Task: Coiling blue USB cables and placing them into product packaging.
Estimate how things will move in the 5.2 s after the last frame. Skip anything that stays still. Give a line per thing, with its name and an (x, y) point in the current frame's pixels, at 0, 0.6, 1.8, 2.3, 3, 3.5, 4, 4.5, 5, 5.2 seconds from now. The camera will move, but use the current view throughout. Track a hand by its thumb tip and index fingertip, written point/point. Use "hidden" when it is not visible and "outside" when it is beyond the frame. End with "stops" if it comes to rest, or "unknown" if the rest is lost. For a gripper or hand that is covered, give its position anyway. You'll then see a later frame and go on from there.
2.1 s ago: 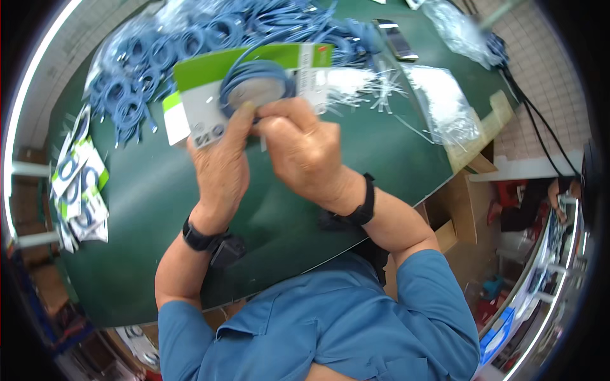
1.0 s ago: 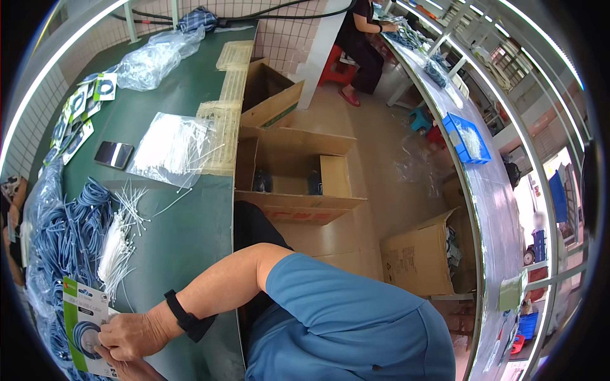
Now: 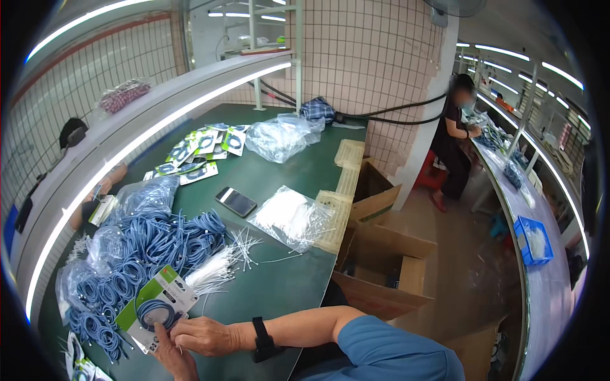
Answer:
green and white packaging card: (157, 308) (161, 305) (163, 308) (163, 307) (162, 307) (163, 306) (166, 306) stops
coiled blue USB cable: (155, 314) (161, 311) (164, 309) (164, 308) (163, 307) (164, 306) (166, 307) (171, 306) stops
white zip tie: hidden (179, 346) (184, 322) (184, 324) (184, 327) (184, 327) (183, 326) (173, 307) (179, 310) (178, 314)
left hand: (154, 325)/(152, 314) (159, 323)/(151, 312) (164, 323)/(152, 311) (162, 321)/(151, 309) (163, 319)/(154, 309) (163, 319)/(156, 311) (163, 318)/(154, 309) (170, 316)/(167, 308) stops
right hand: (184, 348)/(184, 342) (186, 341)/(179, 337) (187, 335)/(178, 336) (187, 334)/(178, 337) (188, 340)/(180, 340) (188, 340)/(180, 340) (188, 340)/(181, 339) (183, 316)/(172, 316) (191, 320)/(173, 324) (193, 321)/(176, 327)

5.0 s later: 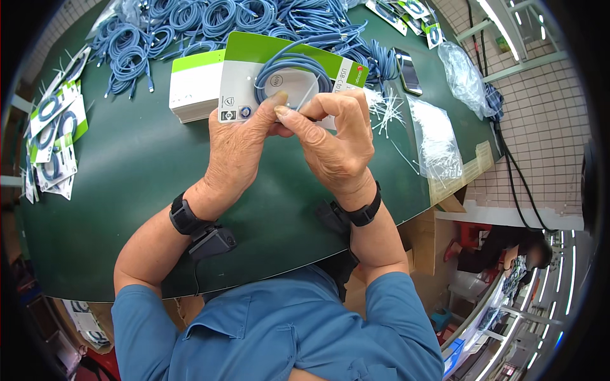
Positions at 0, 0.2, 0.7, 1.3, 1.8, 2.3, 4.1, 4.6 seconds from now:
green and white packaging card: (291, 80) (289, 78) (288, 72) (290, 73) (293, 76) (292, 85) (309, 104) (318, 121)
coiled blue USB cable: (292, 82) (292, 80) (291, 79) (292, 79) (298, 82) (292, 88) (302, 111) (311, 126)
white zip tie: (304, 98) (295, 101) (291, 110) (290, 110) (300, 112) (288, 121) (301, 141) (307, 147)
left hand: (279, 97)/(278, 87) (280, 94)/(278, 84) (277, 92)/(276, 77) (279, 92)/(276, 79) (287, 101)/(286, 91) (278, 102)/(279, 95) (285, 111)/(279, 70) (298, 133)/(293, 89)
right hand: (295, 122)/(282, 109) (294, 125)/(280, 114) (297, 125)/(294, 125) (295, 127)/(294, 124) (301, 107)/(305, 105) (295, 117)/(294, 113) (364, 128)/(341, 98) (323, 122)/(320, 97)

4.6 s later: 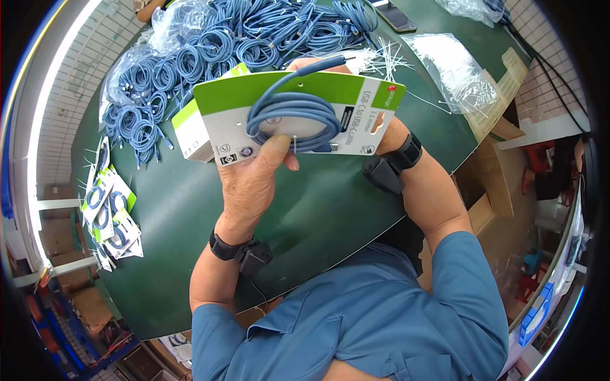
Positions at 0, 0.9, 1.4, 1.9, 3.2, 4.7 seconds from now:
green and white packaging card: (297, 114) (295, 171) (265, 91) (268, 116) (264, 156) (264, 152)
coiled blue USB cable: (293, 122) (341, 201) (264, 99) (258, 120) (263, 160) (264, 160)
white zip tie: (295, 145) (294, 122) (280, 133) (269, 144) (269, 172) (250, 144)
left hand: (281, 135)/(262, 99) (304, 157)/(289, 149) (268, 118)/(257, 104) (221, 136)/(205, 118) (250, 165)/(244, 154) (250, 166)/(245, 164)
right hand: (297, 115)/(285, 93) (294, 95)/(302, 100) (315, 45)/(303, 39) (297, 84)/(292, 70) (272, 145)/(270, 136) (281, 142)/(277, 137)

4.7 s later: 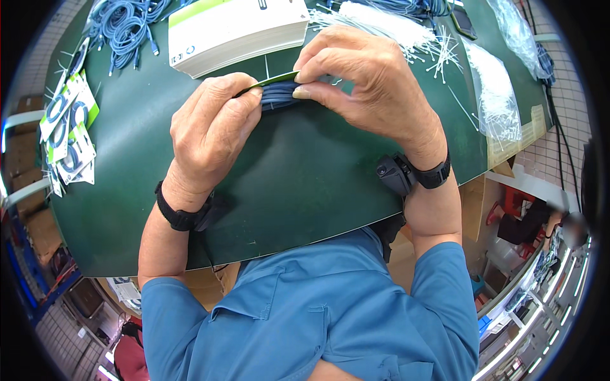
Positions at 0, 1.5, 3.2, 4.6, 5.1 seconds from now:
green and white packaging card: (281, 86) (331, 142) (324, 128) (305, 129) (288, 141)
coiled blue USB cable: (278, 95) (319, 147) (309, 135) (287, 139) (286, 134)
white zip tie: (267, 69) (307, 115) (297, 110) (291, 156) (294, 155)
white zip tie: hidden (333, 65) (299, 61) (288, 80) (270, 67)
left hand: (253, 97)/(252, 93) (289, 149)/(289, 143) (284, 136)/(282, 131) (270, 126)/(266, 118) (265, 119)/(264, 112)
right hand: (308, 80)/(308, 72) (324, 57)/(329, 62) (291, 71)/(298, 82) (319, 37)/(321, 50) (293, 118)/(278, 93)

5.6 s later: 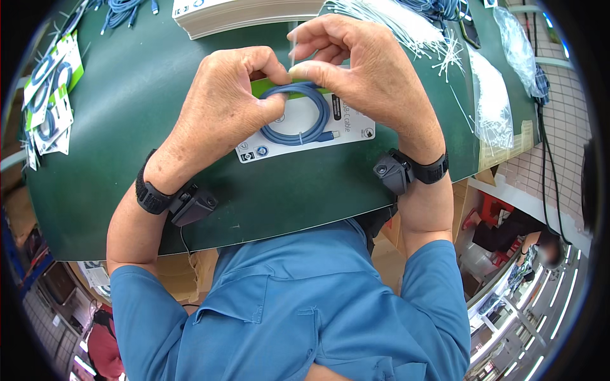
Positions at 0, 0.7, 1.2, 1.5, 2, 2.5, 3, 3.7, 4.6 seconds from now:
green and white packaging card: (300, 118) (302, 118) (303, 122) (303, 122) (303, 124) (304, 121) (301, 120) (288, 105) (280, 94)
coiled blue USB cable: (295, 113) (296, 113) (298, 116) (300, 117) (301, 120) (301, 117) (296, 116) (285, 102) (276, 94)
white zip tie: (300, 138) (306, 138) (308, 142) (308, 143) (308, 146) (307, 143) (305, 141) (300, 127) (291, 123)
white zip tie: (294, 46) (291, 53) (286, 57) (288, 51) (295, 41) (291, 41) (296, 54) (286, 68) (281, 61)
left hand: (270, 95)/(274, 87) (273, 93)/(273, 84) (277, 97)/(280, 87) (275, 102)/(281, 89) (277, 103)/(279, 95) (279, 101)/(282, 90) (280, 95)/(287, 82) (269, 80)/(282, 67) (256, 70)/(269, 56)
right hand: (298, 69)/(297, 42) (285, 62)/(300, 57) (280, 52)/(295, 49) (288, 46)/(303, 43) (296, 44)/(304, 40) (291, 40)/(301, 31) (291, 66)/(279, 59) (295, 101)/(277, 92) (292, 88)/(283, 94)

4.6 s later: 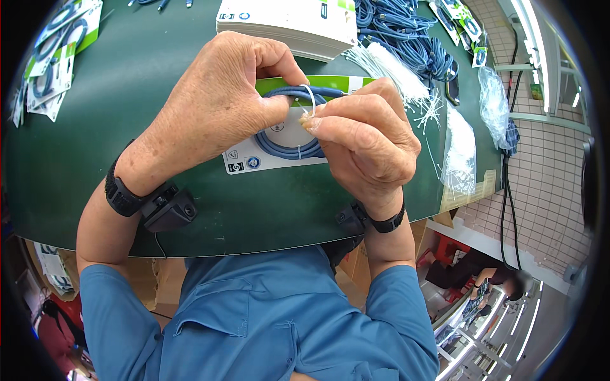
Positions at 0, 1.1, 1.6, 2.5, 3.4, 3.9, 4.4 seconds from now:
green and white packaging card: (295, 124) (293, 125) (294, 125) (302, 123) (319, 145) (324, 151) (316, 146)
coiled blue USB cable: (293, 123) (292, 123) (291, 124) (293, 121) (303, 145) (311, 150) (308, 149)
white zip tie: (299, 151) (297, 152) (300, 152) (297, 151) (304, 178) (304, 142) (304, 111)
white zip tie: (311, 98) (308, 96) (309, 91) (298, 95) (306, 113) (308, 106) (300, 116)
left hand: (281, 98)/(294, 88) (281, 98)/(291, 88) (292, 103)/(293, 91) (275, 96)/(290, 87) (278, 118)/(302, 107) (282, 135)/(324, 130) (293, 152)/(307, 132)
right hand: (310, 122)/(310, 127) (305, 114)/(308, 113) (304, 114)/(292, 104) (372, 87)/(383, 87) (309, 124)/(308, 103) (323, 101)/(327, 99) (311, 108)/(313, 106)

